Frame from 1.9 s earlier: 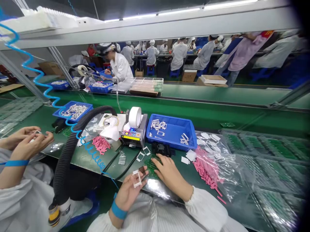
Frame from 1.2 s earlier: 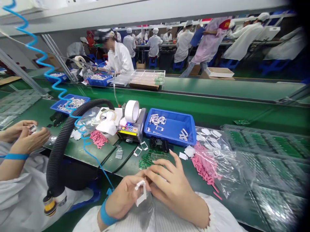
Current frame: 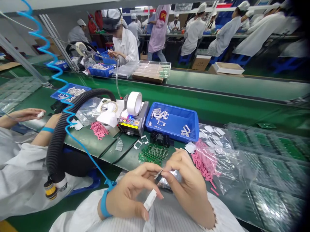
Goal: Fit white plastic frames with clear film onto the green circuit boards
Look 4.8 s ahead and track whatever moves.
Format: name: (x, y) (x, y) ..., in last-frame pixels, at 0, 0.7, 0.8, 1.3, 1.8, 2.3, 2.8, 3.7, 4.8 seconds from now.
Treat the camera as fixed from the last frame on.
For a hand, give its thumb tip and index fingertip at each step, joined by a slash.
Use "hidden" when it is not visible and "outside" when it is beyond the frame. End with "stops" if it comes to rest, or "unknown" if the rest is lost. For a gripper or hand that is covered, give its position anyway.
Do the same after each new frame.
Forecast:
white plastic frame: (150, 200) (137, 165) (140, 167) (145, 176) (146, 164) (153, 173) (148, 166) (149, 180) (153, 181)
small dark glass display panel: (159, 177) (150, 159) (153, 162) (154, 167) (163, 164) (153, 174) (148, 166) (149, 180) (153, 181)
white square backing sheet: hidden hidden hidden hidden hidden hidden (184, 152) (156, 167) (159, 171)
left hand: (148, 216)/(165, 200) (133, 155)/(147, 163) (135, 155)/(149, 164) (142, 168)/(155, 173) (141, 161)/(154, 157) (146, 173)/(160, 173) (141, 164)/(149, 158) (143, 176)/(157, 179) (149, 178)/(160, 183)
right hand: (164, 168)/(164, 174) (166, 173)/(168, 182) (167, 171)/(168, 177) (151, 177)/(149, 162) (164, 164)/(164, 155) (157, 177)/(154, 165) (183, 152)/(183, 149) (157, 164)/(154, 160) (162, 166)/(156, 164)

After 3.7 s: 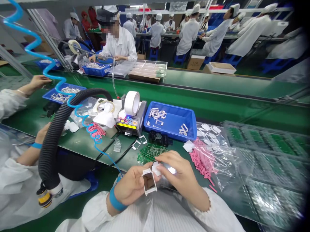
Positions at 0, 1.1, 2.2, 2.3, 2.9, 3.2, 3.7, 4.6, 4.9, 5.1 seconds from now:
white plastic frame: (149, 182) (154, 183) (147, 180) (149, 176) (148, 165) (154, 168) (153, 170) (139, 166) (135, 173) (131, 180)
white square backing sheet: (156, 168) (159, 172) (162, 171) (166, 166) (148, 164) (153, 167) (153, 170) (138, 165) (134, 172) hidden
pink rubber connector strip: hidden hidden hidden hidden hidden hidden (183, 159) (143, 169) (139, 173) hidden
left hand: (143, 179)/(157, 180) (150, 180)/(161, 184) (140, 176)/(157, 174) (142, 176)/(154, 170) (147, 165)/(153, 163) (149, 163)/(156, 162) (148, 165)/(157, 163) (133, 163)/(141, 158) (134, 177)/(137, 163) (127, 187)/(134, 178)
right hand: (157, 165)/(154, 161) (162, 167)/(156, 165) (168, 172)/(156, 164) (168, 170)/(159, 160) (148, 177)/(147, 167) (184, 156)/(186, 158) (184, 159)/(182, 161) (141, 176)/(141, 161) (138, 173)/(137, 170) (133, 182)/(132, 179)

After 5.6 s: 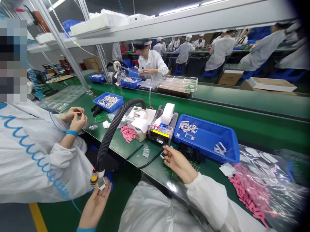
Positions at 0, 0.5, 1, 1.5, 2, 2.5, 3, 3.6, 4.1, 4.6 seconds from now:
white plastic frame: (101, 184) (101, 183) (152, 170) (179, 172) (176, 170) (175, 170) (181, 174) (179, 172) (187, 206) (173, 176)
small dark glass display panel: (101, 183) (101, 183) (152, 169) (179, 172) (176, 170) (175, 170) (181, 174) (179, 172) hidden hidden
piece of clear film: hidden (162, 141) (165, 175) (180, 172) (176, 170) (175, 170) (181, 174) (179, 172) hidden hidden
left hand: (101, 185)/(103, 176) (96, 184)/(98, 175) (151, 169)/(152, 166) (177, 170)/(178, 165) (173, 167)/(174, 163) (173, 168)/(174, 163) (178, 171)/(182, 168) (178, 169)/(182, 166) (190, 206)/(192, 210) (170, 171)/(176, 169)
right hand: (164, 145)/(163, 147) (162, 138)/(162, 144) (166, 185)/(169, 192) (184, 170)/(187, 177) (184, 169)/(184, 168) (187, 174)/(183, 165) (187, 172)/(188, 173) (180, 168)/(184, 165) (186, 207)/(181, 200) (187, 169)/(184, 163)

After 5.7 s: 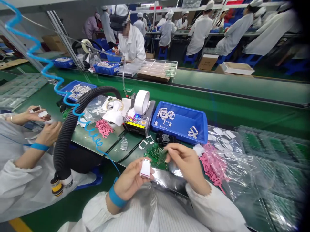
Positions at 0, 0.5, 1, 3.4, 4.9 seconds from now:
white plastic frame: (146, 169) (153, 186) (146, 185) hidden hidden
green circuit board: (160, 152) (156, 177) (158, 176) (188, 107) (188, 107)
left hand: (143, 162)/(149, 161) (152, 166)/(160, 174) (150, 166)/(157, 178) (136, 152)/(137, 155) (136, 133)/(133, 137)
right hand: (166, 148)/(160, 151) (164, 170)/(161, 172) (163, 159)/(157, 166) (148, 127)/(142, 119) (149, 131)/(141, 122)

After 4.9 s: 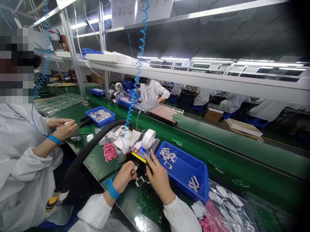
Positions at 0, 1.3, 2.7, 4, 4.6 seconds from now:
left hand: (138, 165)/(134, 168) (120, 171)/(121, 174) (126, 188)/(128, 190) (141, 165)/(141, 169) (116, 169)/(116, 171)

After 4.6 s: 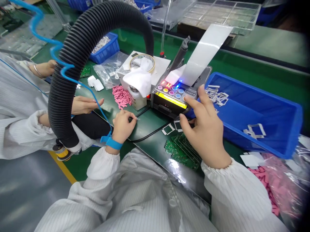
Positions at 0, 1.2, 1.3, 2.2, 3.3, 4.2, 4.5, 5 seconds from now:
right hand: (184, 115)/(182, 96) (187, 122)/(191, 98) (190, 120)/(190, 99) (184, 122)/(186, 98) (188, 118)/(187, 96) (189, 116)/(194, 89) (188, 116)/(192, 91) (188, 117)/(191, 92)

